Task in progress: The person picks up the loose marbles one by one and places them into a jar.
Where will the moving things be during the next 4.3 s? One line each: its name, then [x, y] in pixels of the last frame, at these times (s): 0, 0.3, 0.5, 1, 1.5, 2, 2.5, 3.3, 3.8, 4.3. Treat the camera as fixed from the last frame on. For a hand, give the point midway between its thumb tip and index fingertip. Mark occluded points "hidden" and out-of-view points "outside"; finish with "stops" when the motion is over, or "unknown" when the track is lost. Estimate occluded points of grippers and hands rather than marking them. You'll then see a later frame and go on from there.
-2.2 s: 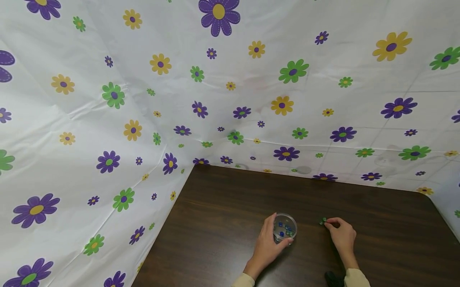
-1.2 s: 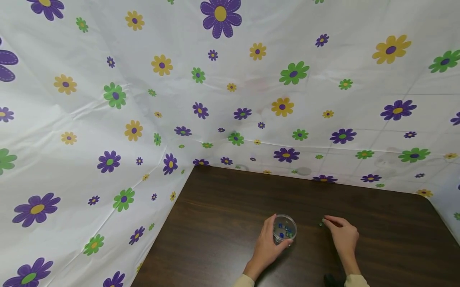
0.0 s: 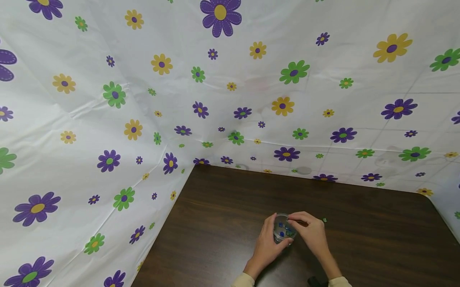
right hand: [292, 220] [289, 225] [289, 227] [288, 227] [288, 227] [289, 226] [297, 220] [327, 217] [329, 222] [327, 223]

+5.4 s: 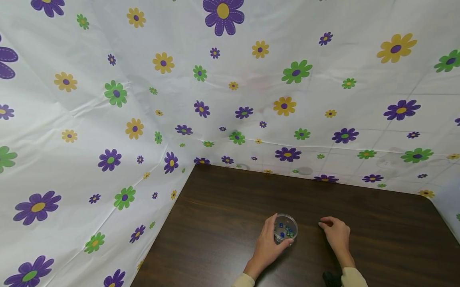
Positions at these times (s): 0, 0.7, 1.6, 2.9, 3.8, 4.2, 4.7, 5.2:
dark green glass marble: [320, 222] [319, 223] [318, 219] [287, 218] [283, 223] stops
right hand: [325, 223] [325, 225] [323, 220] [291, 219] [287, 224] stops

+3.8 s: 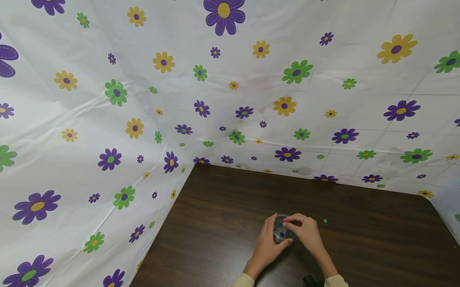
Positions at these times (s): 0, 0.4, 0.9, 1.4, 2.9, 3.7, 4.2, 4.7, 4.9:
right hand: [287, 224] [287, 224] [287, 223] [287, 223] [322, 218] [332, 221] stops

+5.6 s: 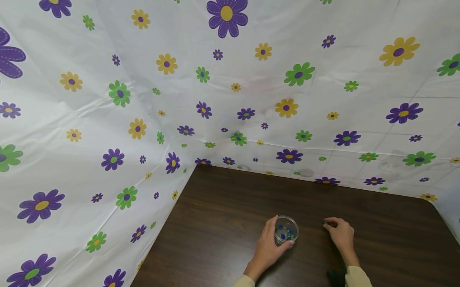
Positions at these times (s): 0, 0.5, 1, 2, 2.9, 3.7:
light green glass marble: [326, 222] [323, 221] [311, 217] [290, 222] [288, 224] hidden
right hand: [330, 224] [328, 222] [314, 218] [294, 223] [293, 224] unknown

